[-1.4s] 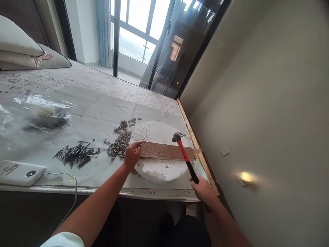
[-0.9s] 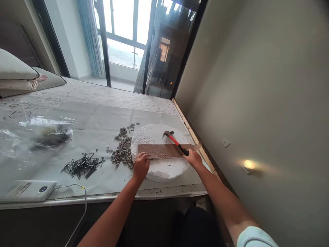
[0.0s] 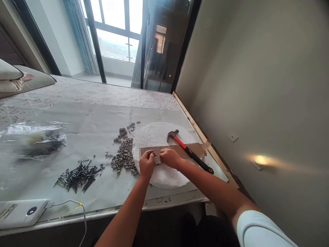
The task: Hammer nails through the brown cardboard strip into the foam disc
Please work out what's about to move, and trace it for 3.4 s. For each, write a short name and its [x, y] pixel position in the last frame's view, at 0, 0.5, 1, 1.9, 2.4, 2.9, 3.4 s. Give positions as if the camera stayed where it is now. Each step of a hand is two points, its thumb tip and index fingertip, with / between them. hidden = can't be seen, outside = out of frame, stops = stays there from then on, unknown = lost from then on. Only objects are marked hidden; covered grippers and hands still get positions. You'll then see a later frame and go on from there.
left hand: [153, 153]/[155, 152] [153, 154]/[155, 151] [157, 156]/[161, 155] [155, 155]/[158, 152] [156, 152]/[159, 152] [153, 152]/[156, 150] [155, 154]/[157, 150]
right hand: [162, 158]/[163, 161] [164, 155]/[162, 157] [159, 150]/[160, 153] [167, 156]/[166, 158] [161, 151]/[163, 153] [165, 154]/[165, 156] [166, 157]/[166, 160]

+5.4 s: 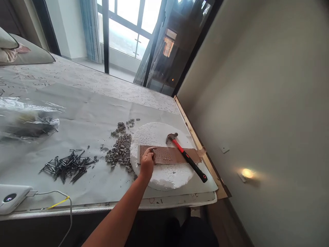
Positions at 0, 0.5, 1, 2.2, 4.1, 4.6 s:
small handful of dark nails: [153, 152] [151, 152] [156, 151] [160, 154] [161, 154] [158, 154]
left hand: [153, 154]/[157, 149] [152, 154]/[155, 149] [159, 154]/[159, 149] [163, 154]/[162, 150] stops

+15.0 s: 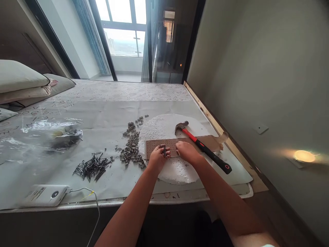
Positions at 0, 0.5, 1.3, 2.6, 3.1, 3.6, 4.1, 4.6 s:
right hand: [178, 150]/[178, 151] [179, 150]/[178, 151] [178, 150]/[178, 152] [181, 153]/[181, 155] [179, 153]/[180, 153] [179, 153]/[179, 153] [178, 152]/[174, 149] [179, 154]/[168, 149]

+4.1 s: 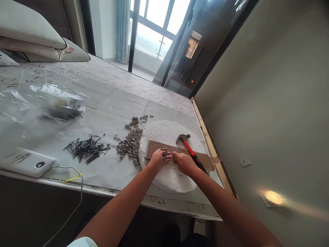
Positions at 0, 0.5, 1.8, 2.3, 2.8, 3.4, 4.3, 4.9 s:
right hand: [178, 159]/[174, 155] [179, 161]/[169, 154] [181, 146]/[176, 138] [182, 156]/[181, 159] [182, 157]/[181, 158] [182, 155]/[183, 156] [182, 160]/[181, 160] [181, 160]/[180, 161]

